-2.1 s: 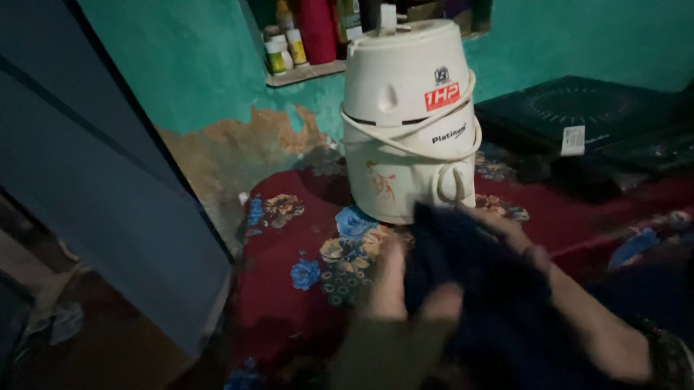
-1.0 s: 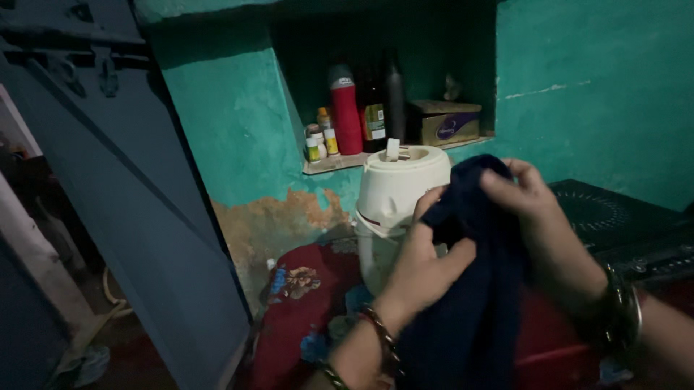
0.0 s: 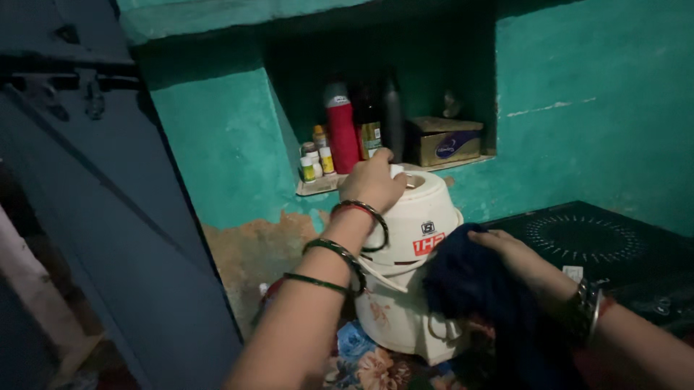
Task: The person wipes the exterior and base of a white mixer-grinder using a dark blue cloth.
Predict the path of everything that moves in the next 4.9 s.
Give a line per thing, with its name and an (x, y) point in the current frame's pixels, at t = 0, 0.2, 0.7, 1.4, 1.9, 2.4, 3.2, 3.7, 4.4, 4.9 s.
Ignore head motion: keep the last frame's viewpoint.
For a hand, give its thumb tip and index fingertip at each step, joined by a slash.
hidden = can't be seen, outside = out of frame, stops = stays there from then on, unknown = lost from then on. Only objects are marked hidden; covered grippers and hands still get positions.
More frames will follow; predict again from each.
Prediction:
dark blue cloth: (483, 292) (478, 296) (493, 324) (468, 366) (354, 353) (411, 201) (469, 285) (524, 365) (509, 235) (494, 250)
white power cord with plug: (385, 282) (401, 289) (569, 193) (489, 231) (270, 212) (249, 241) (366, 317) (317, 306) outside outside
left hand: (416, 183)/(392, 164) (422, 183)/(411, 167) (476, 156)/(475, 138) (320, 177)/(333, 190) (151, 137)/(209, 133) (294, 190)/(313, 195) (490, 319)/(528, 296) (288, 358)/(301, 343) (395, 335)/(389, 314) (426, 260)/(419, 275)
right hand: (474, 235)/(470, 249) (482, 248)/(482, 245) (498, 272)/(486, 278) (444, 291)/(448, 313) (314, 281)/(315, 276) (421, 140)/(448, 105) (459, 370)/(460, 336) (490, 288)/(487, 259) (446, 214)/(452, 211) (461, 185)/(474, 152)

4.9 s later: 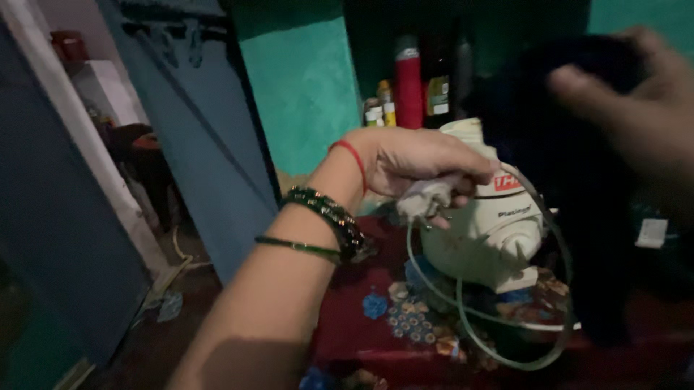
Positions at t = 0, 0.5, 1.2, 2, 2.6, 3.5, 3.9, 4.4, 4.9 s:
dark blue cloth: (569, 163) (536, 208) (547, 245) (500, 304) (599, 297) (476, 283) (403, 314) (489, 277) (476, 307)
white power cord with plug: (558, 292) (485, 301) (488, 324) (414, 358) outside (337, 356) (301, 389) (355, 335) (367, 342)
left hand: (493, 172)/(482, 191) (494, 159)/(491, 162) (511, 172)/(499, 177) (444, 199)/(432, 180) outside outside (365, 249)/(376, 266) (386, 297)/(385, 311) (388, 294)/(395, 317)
right hand: (543, 89)/(559, 60) (525, 171)/(508, 116) (527, 192)/(526, 144) (469, 218)/(463, 182) (574, 224)/(596, 169) (456, 232)/(451, 192) (390, 241)/(367, 209) (469, 228)/(464, 199) (458, 251)/(447, 222)

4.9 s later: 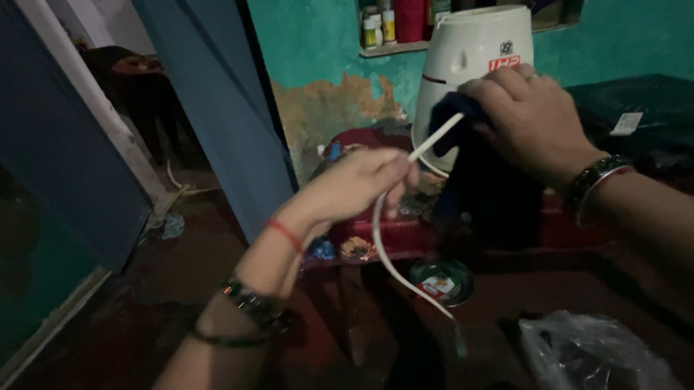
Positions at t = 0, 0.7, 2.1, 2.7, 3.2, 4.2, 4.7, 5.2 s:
dark blue cloth: (488, 179) (471, 201) (506, 88) (500, 69) (497, 84) (496, 18) (503, 27) (495, 85)
white power cord with plug: (390, 195) (386, 222) (512, 195) (493, 189) stops
left hand: (406, 162)/(410, 188) (416, 155)/(427, 180) (505, 160)/(457, 158) (465, 58)/(452, 28) (448, 50)/(454, 19) (476, 5)/outside (494, 49)/outside (496, 121)/(500, 53)
right hand: (474, 126)/(467, 92) (456, 141)/(442, 115) (510, 48)/(549, 3) (559, 8)/outside (570, 11)/(578, 17) (488, 34)/outside (501, 63)/(520, 3) (508, 113)/(507, 56)

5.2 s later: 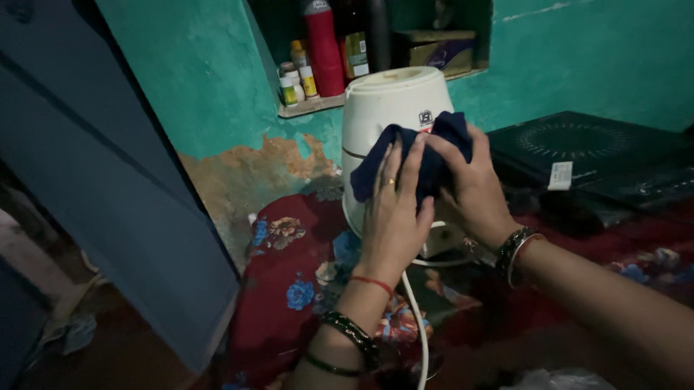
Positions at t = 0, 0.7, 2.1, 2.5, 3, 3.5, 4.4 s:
dark blue cloth: (423, 163) (422, 191) (401, 158) (408, 147) (425, 168) (424, 181) (449, 184)
left hand: (432, 199)/(420, 135) (456, 271)/(412, 188) (389, 208)/(377, 195) (398, 169)/(373, 149) (471, 196)/(454, 152) (418, 165)/(385, 119) (434, 166)/(424, 127)
right hand: (443, 186)/(429, 133) (446, 213)/(432, 152) (397, 213)/(375, 176) (418, 185)/(385, 145) (455, 192)/(464, 146) (446, 195)/(465, 161) (469, 184)/(480, 146)

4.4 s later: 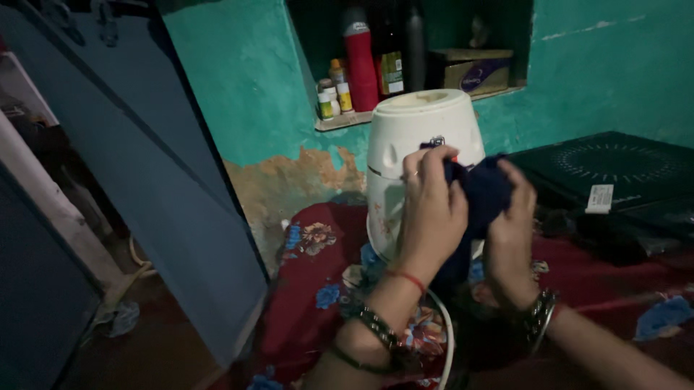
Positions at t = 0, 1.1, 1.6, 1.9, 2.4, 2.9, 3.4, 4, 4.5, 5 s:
dark blue cloth: (472, 200) (509, 221) (508, 230) (510, 234) (486, 228) (444, 212) (483, 179) (446, 215) (472, 190) (461, 204)
white mixer-grinder base: (418, 173) (428, 196) (418, 203) (420, 205) (419, 204) (413, 207) (414, 205) (405, 205) stops
left hand: (457, 183)/(448, 147) (351, 189)/(360, 191) (333, 210)/(351, 213) (335, 210)/(347, 209) (420, 138)/(380, 97) (422, 146)/(402, 119) (425, 141)/(402, 113) (434, 142)/(398, 115) stops
right hand: (491, 201)/(503, 165) (478, 216)/(477, 195) (484, 230)/(480, 216) (484, 243)/(478, 225) (476, 214)/(478, 199) (446, 169)/(464, 135) (473, 134)/(463, 118) (421, 177)/(440, 135) (452, 166)/(453, 127) (445, 183)/(453, 156)

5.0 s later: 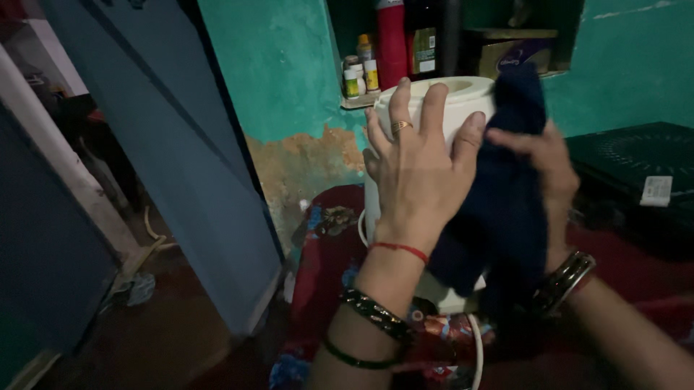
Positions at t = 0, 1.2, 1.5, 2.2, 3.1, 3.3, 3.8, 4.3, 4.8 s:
dark blue cloth: (504, 195) (525, 177) (511, 154) (482, 137) (476, 153) (502, 189) (517, 157) (527, 143) (511, 249)
white mixer-grinder base: (436, 193) (445, 196) (447, 200) (450, 206) (447, 209) (447, 206) (446, 201) (430, 199) (441, 203)
left hand: (480, 122)/(442, 90) (470, 118)/(441, 93) (471, 115)/(449, 93) (454, 94)/(450, 92) (460, 95)/(453, 88) (468, 104)/(454, 91) (479, 111)/(451, 89) (517, 112)/(482, 84) (521, 114)/(484, 85)
right hand: (487, 170)/(500, 141) (537, 136)/(541, 109) (489, 207)/(501, 177) (456, 219)/(440, 210) (467, 214)/(454, 201) (495, 245)/(499, 233) (483, 195)/(498, 165) (495, 163)/(508, 129) (514, 209)/(523, 182)

